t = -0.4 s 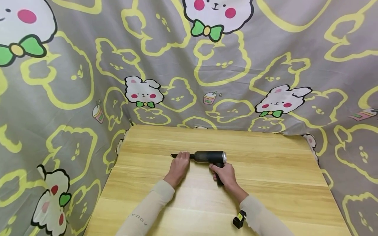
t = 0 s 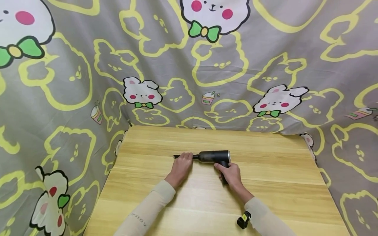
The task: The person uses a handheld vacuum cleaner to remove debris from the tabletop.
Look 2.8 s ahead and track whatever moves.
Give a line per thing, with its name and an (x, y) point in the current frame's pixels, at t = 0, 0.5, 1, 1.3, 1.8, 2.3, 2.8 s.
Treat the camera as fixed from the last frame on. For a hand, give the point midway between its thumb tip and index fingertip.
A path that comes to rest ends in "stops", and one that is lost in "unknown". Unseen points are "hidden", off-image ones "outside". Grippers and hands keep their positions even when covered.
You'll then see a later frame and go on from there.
black handheld vacuum cleaner: (210, 156) (217, 159) (225, 158) (227, 157) stops
right hand: (219, 168) (226, 170) (234, 170) (235, 170) (238, 169) (242, 171) (242, 172)

